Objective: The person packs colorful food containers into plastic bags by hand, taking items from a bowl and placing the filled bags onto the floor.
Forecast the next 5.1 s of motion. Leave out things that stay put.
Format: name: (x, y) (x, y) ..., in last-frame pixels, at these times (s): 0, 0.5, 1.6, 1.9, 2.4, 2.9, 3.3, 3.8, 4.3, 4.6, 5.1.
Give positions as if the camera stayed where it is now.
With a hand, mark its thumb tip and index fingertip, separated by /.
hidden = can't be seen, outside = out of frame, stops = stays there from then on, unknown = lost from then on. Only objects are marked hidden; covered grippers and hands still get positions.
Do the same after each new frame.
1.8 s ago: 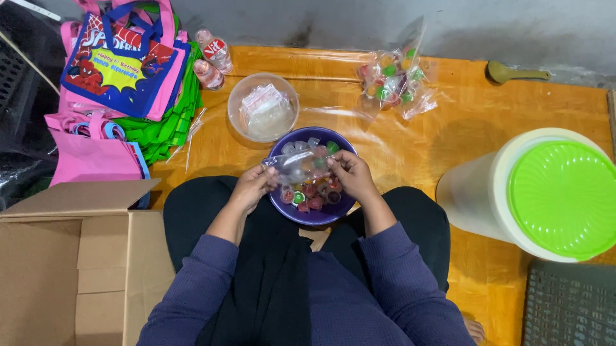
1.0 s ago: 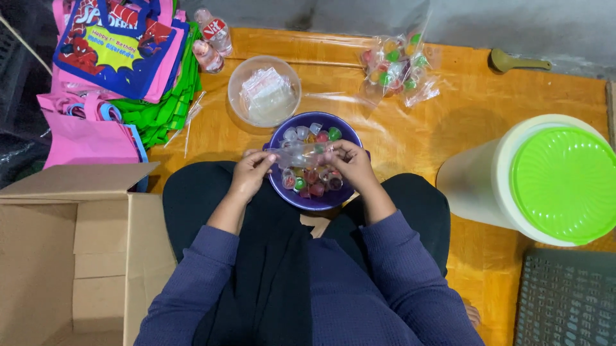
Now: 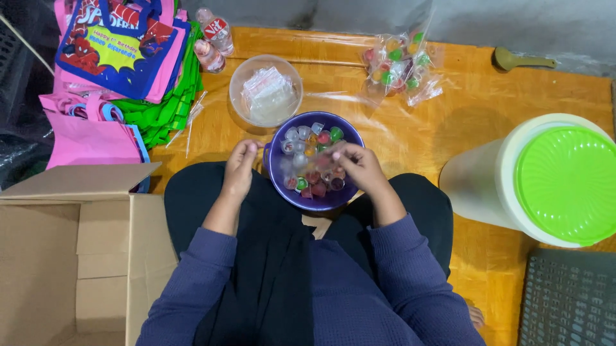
clear plastic zip bag: (316, 161) (285, 176) (273, 168) (273, 165) (274, 166) (278, 160) (301, 172) (289, 167) (284, 163) stops
whitish jelly cup: hidden hidden hidden hidden hidden (336, 154) (325, 155) (305, 159) (288, 163) stops
left hand: (254, 143)/(263, 145) (288, 179)/(291, 154) (272, 156)/(274, 138) (281, 163)/(273, 136) (275, 157)/(266, 134) (284, 164)/(268, 135) (318, 190)/(304, 152) (299, 170)/(286, 145) (280, 151)/(272, 133) (280, 151)/(272, 133) (284, 154)/(277, 134)
right hand: (332, 155)/(331, 162) (339, 153)/(333, 144) (300, 173)/(304, 169) (303, 182)/(300, 172) (307, 191)/(307, 179) (346, 147)/(327, 145) (333, 175)/(319, 142) (343, 149)/(339, 127) (302, 195)/(303, 182) (311, 182)/(311, 178) (306, 204)/(306, 196)

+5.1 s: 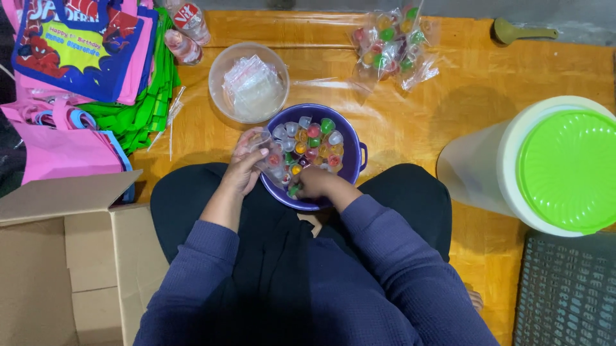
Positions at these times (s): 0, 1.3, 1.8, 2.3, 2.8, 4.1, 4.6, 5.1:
clear plastic zip bag: (270, 160) (272, 159) (271, 159) (270, 159) (268, 159) (290, 160) stops
orange jelly cup: (296, 170) (273, 165) (272, 167) (270, 168) (268, 169) (292, 167) stops
green jelly cup: hidden hidden (299, 167) (299, 169) (299, 171) hidden (282, 165) (280, 169)
left hand: (268, 151)/(259, 128) (271, 158)/(262, 129) (270, 159)/(261, 132) (268, 160)/(260, 132) (267, 160)/(256, 131) (288, 167)/(284, 159) (277, 156)/(278, 151) (279, 159)/(278, 155)
right hand: (298, 197)/(297, 188) (294, 171)/(287, 160) (305, 158)/(305, 145) (300, 185)/(288, 167) (299, 179)/(290, 172) (301, 164)/(300, 137) (313, 155)/(313, 150) (306, 159)/(306, 153)

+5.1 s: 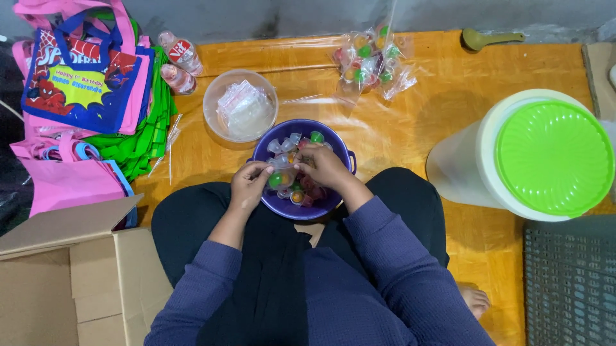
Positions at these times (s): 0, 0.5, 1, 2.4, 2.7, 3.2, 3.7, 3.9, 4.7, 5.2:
clear plastic zip bag: (284, 175) (286, 178) (289, 176) (307, 62) stops
clear plastic zip bag: hidden hidden hidden hidden (256, 112) (279, 121) (293, 150) (299, 150) (290, 151) (284, 146)
green jelly cup: (274, 181) (286, 182) (285, 181) (301, 65) stops
left hand: (272, 170)/(271, 167) (280, 175)/(281, 172) (273, 170)/(277, 172) (256, 126)/(257, 125) (243, 111)/(246, 111) (265, 128)/(274, 125) (289, 169)/(295, 169) (294, 178)/(294, 164) (286, 163)/(285, 165) (276, 158)/(275, 160)
right hand: (297, 168)/(297, 163) (285, 174)/(287, 170) (305, 174)/(319, 173) (301, 167)/(300, 161) (302, 166)/(299, 158) (289, 159)/(294, 124) (289, 168)/(290, 159) (293, 169)/(291, 165) (293, 176)/(294, 172) (304, 156)/(300, 154)

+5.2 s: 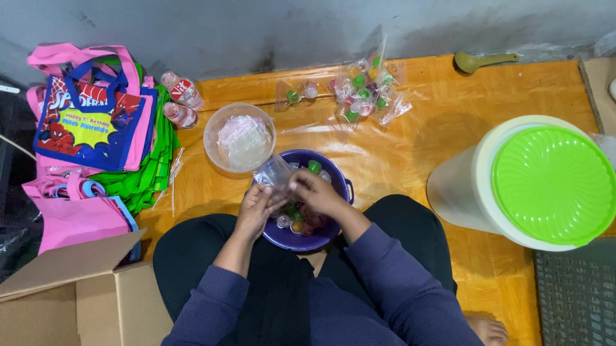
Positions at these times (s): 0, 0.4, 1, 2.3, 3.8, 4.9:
clear plastic zip bag: (275, 177) (351, 127) (283, 175) (284, 202) (292, 178) (287, 223)
left hand: (268, 188)/(268, 190) (212, 162)/(218, 161) (262, 184)/(259, 170) (275, 210)/(266, 219) outside (276, 250)/(271, 200)
right hand: (294, 187)/(291, 185) (367, 140)/(364, 144) (315, 167)/(310, 170) (299, 204)/(300, 201) (311, 186)/(312, 172) (293, 220)/(294, 218)

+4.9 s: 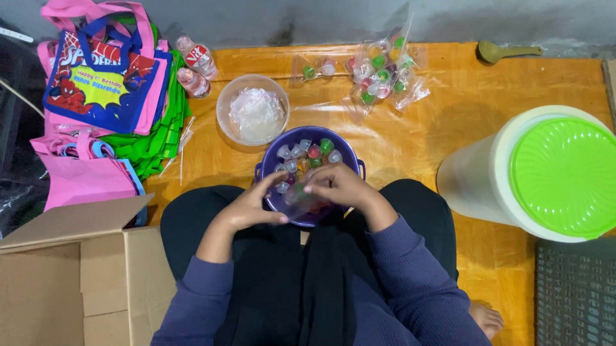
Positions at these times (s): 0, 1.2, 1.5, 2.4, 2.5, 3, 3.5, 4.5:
clear plastic zip bag: (301, 195) (263, 178) (270, 174) (266, 178) (265, 177) (265, 177) (268, 176) (280, 184)
whitish jelly cup: hidden (290, 201) (310, 169) (269, 177) (269, 176) (268, 175) (271, 176) hidden
dark red jelly cup: hidden hidden hidden hidden hidden hidden (296, 208) (278, 185)
left hand: (288, 222)/(284, 172) (269, 176)/(255, 150) (289, 184)/(267, 154) (268, 169)/(253, 148) (265, 167)/(250, 148) (261, 164)/(249, 145) (270, 168)/(256, 147) (286, 197)/(286, 169)
right hand: (308, 193)/(308, 192) (289, 211)/(289, 201) (312, 169)/(304, 158) (289, 201)/(284, 183) (293, 201)/(290, 189) (292, 206)/(303, 207) (308, 229)/(290, 208) (291, 192)/(279, 179)

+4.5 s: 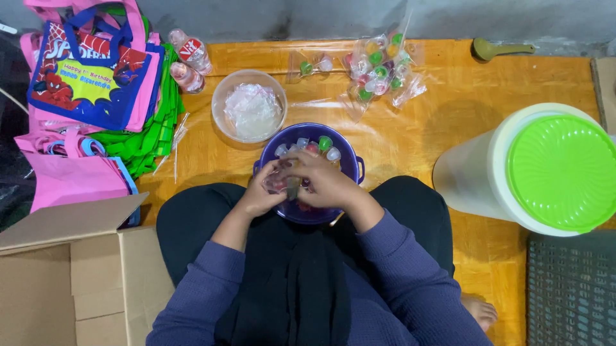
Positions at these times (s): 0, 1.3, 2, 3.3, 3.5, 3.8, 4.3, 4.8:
clear plastic zip bag: (280, 183) (292, 183) (293, 188) (291, 186) (290, 183) (290, 181) (366, 93) (349, 73)
dark red jelly cup: (277, 184) hidden (290, 191) (289, 189) (285, 185) (283, 182) (358, 93) (354, 71)
left hand: (286, 195)/(286, 167) (282, 178)/(284, 174) (288, 181)/(291, 180) (286, 180)/(287, 177) (280, 177)/(281, 173) (272, 172)/(272, 167) (265, 154)/(267, 143) (266, 113)/(270, 105)
right hand: (293, 190)/(280, 177) (302, 182)/(303, 165) (299, 182)/(298, 178) (298, 179)/(298, 177) (304, 178)/(305, 175) (309, 177)/(317, 178) (393, 94)/(395, 84) (358, 117)/(356, 108)

